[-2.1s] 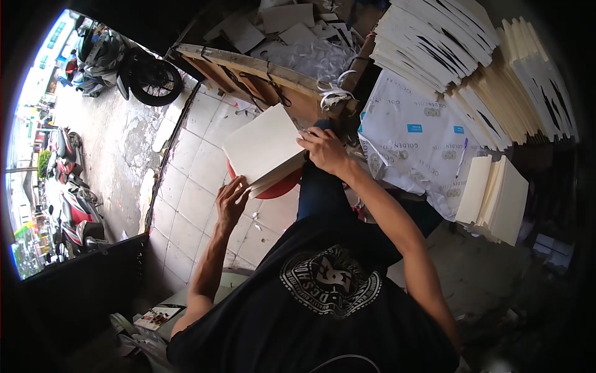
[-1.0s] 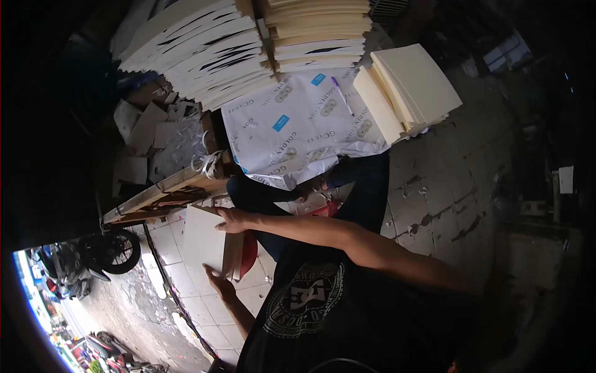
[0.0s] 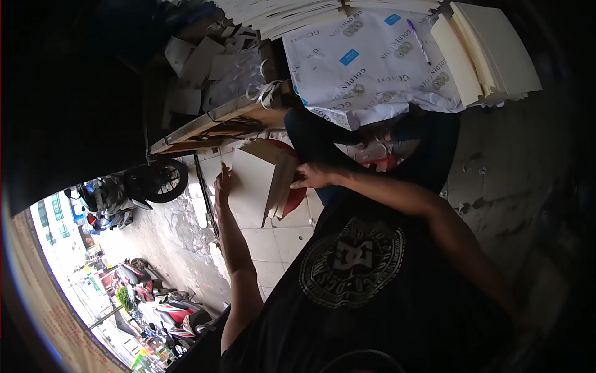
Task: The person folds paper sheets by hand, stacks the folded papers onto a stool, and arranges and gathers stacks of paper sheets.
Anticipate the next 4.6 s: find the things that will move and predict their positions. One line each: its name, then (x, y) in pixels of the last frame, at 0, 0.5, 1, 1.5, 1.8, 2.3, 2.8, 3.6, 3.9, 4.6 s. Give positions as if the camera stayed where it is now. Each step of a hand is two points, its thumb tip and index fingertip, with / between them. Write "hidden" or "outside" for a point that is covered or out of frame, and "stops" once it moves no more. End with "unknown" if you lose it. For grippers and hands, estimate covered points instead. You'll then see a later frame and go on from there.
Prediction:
left hand: (228, 172)/(222, 160) (231, 163)/(234, 162) (225, 157)/(237, 164) (225, 148)/(231, 153) (224, 148)/(227, 151) (226, 218)/(246, 203) (255, 207)/(246, 197) (242, 206)/(250, 198) (244, 206)/(250, 198) (248, 207)/(248, 202)
right hand: (291, 188)/(293, 175) (265, 213)/(275, 213) (287, 202)/(293, 189) (277, 200)/(286, 183) (274, 202)/(280, 190) (281, 148)/(285, 139) (274, 154)/(270, 149) (264, 155)/(269, 158) (269, 152)/(272, 153) (269, 153)/(265, 145)

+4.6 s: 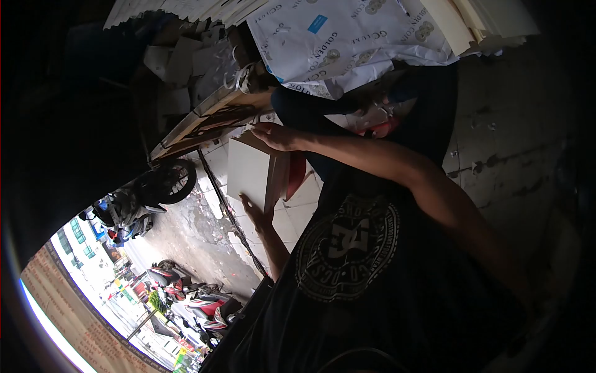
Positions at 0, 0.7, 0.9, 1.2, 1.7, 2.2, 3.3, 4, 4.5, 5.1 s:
bundle of cream folded paper: (251, 173) (249, 171) (248, 83) (290, 28) (285, 20) (297, 24) stops
left hand: (247, 194)/(249, 189) (229, 202)/(231, 192) (231, 124)/(222, 117) (261, 57)/(252, 50) (241, 48)/(237, 39) (205, 106)/(210, 108) (284, 156)/(280, 141) (276, 156)/(259, 133) (246, 186)/(256, 183) (257, 198)/(250, 193)
right hand: (254, 138)/(250, 131) (279, 177)/(272, 149) (302, 83)/(288, 47) (339, 35)/outside (321, 9)/outside (325, 8)/outside (318, 137)/(319, 130) (258, 127)/(257, 135) (263, 138)/(275, 135) (275, 177)/(284, 146)

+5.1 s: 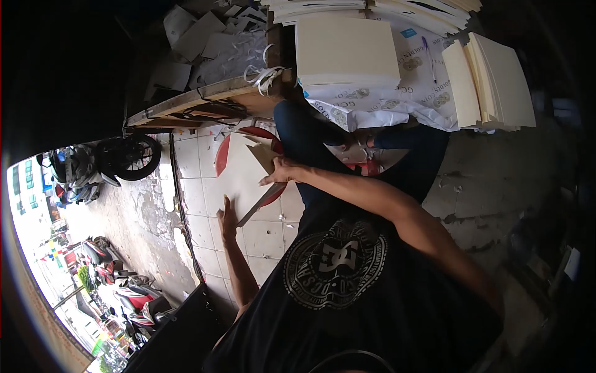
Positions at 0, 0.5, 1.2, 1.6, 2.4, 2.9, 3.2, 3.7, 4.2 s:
bundle of cream folded paper: (346, 51) (346, 51) (346, 51) (342, 55) (347, 54) (346, 55) (348, 65) stops
bundle of cream folded paper: (250, 177) (227, 178) (227, 177) (226, 176) (232, 174) (231, 173) (231, 173) (223, 172) (209, 179)
right hand: (262, 185)/(276, 158) (255, 169)/(242, 133) (295, 14)/(317, 9) (285, 15)/(301, 3) (380, 91)/(392, 83) (382, 94)/(392, 83) (332, 93)/(314, 58) (225, 186)/(207, 168) (214, 190)/(216, 162)

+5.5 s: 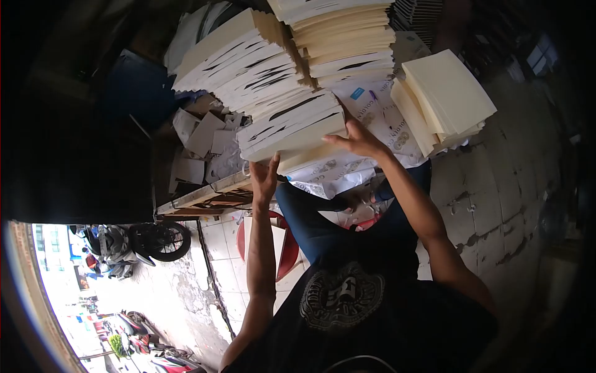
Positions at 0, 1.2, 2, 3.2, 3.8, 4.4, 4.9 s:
bundle of cream folded paper: (292, 132) (306, 120) (311, 118) stops
bundle of cream folded paper: (273, 242) (273, 242) (273, 242) (265, 243) (265, 241) (247, 273) (256, 245)
single cream folded paper: (216, 39) (216, 39) (216, 39) (216, 39) (195, 61) (221, 241) (256, 244)
left hand: (277, 156)/(268, 145) (266, 128)/(269, 137) (249, 145)/(261, 130) (251, 230)/(242, 235) (250, 231)/(242, 236) (204, 251)/(211, 252) (255, 259)/(256, 263)
right hand: (326, 138)/(333, 94) (331, 102)/(339, 110) (348, 107)/(353, 89) (270, 254)/(273, 247) (176, 91)/(180, 72) (223, 219)/(227, 226) (256, 223)/(262, 201)

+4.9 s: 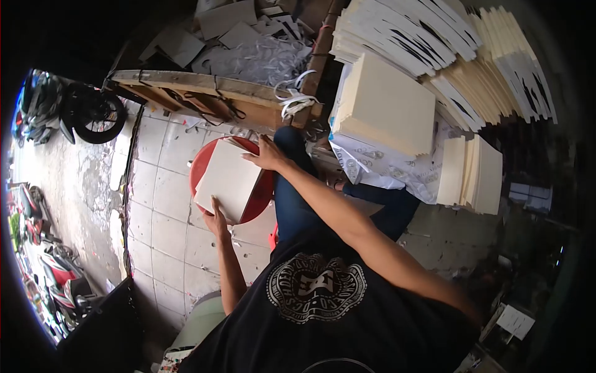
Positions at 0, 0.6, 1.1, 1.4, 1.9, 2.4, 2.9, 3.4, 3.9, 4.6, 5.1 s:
bundle of cream folded paper: (228, 182) (226, 185) (220, 196) (224, 196) (405, 160) (421, 117) (426, 117) (439, 124) (441, 165) stops
single cream folded paper: (226, 179) (223, 192) hidden hidden hidden hidden hidden hidden hidden hidden hidden
bundle of cream folded paper with white edges: (438, 19) (438, 19) (438, 19) (438, 19) (438, 19) (438, 19) (438, 19) (438, 19) (438, 19) outside outside
left hand: (214, 196)/(208, 200) (204, 200)/(210, 192) (217, 217)/(198, 207) (216, 220)/(205, 212) (317, 135)/(298, 111) (388, 68)/(370, 74) (378, 40)/(354, 45) (353, 61)/(367, 69) outside outside outside
right hand: (242, 156)/(261, 133) (239, 190)/(238, 164) (245, 194)/(237, 154) (252, 185)/(240, 161) (423, 166)/(421, 141) (444, 113)/(435, 113) (480, 131)/(462, 115) (466, 123)/(450, 104) (518, 83)/(484, 57) (508, 75)/(478, 56) (483, 37)/(466, 44)

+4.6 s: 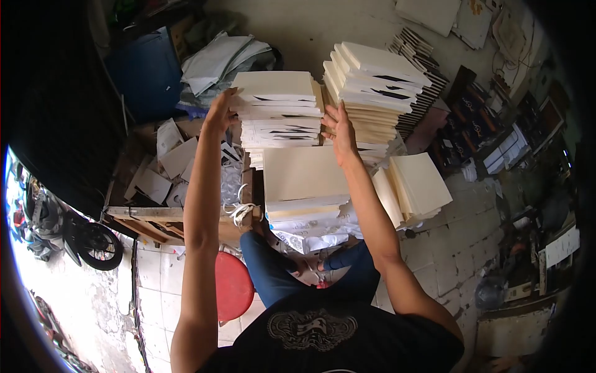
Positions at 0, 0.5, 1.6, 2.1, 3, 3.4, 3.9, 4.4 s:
bundle of cream folded paper with white edges: (274, 90) (268, 98) (314, 154) (306, 137) (315, 154) (316, 150) (309, 160) (308, 162)
left hand: (234, 87)/(238, 92) (233, 95)/(233, 99) (294, 159)/(278, 135) (287, 167)/(226, 151) (275, 175)/(264, 140) (280, 161)/(276, 147) (271, 148)/(267, 160) (270, 152)/(267, 164)
right hand: (342, 104)/(327, 107) (306, 98)/(311, 108) (339, 154)/(368, 104) (328, 151)/(334, 111) (351, 172)/(354, 149) (358, 162)/(356, 149) (346, 148)/(343, 157) (344, 152)/(338, 157)

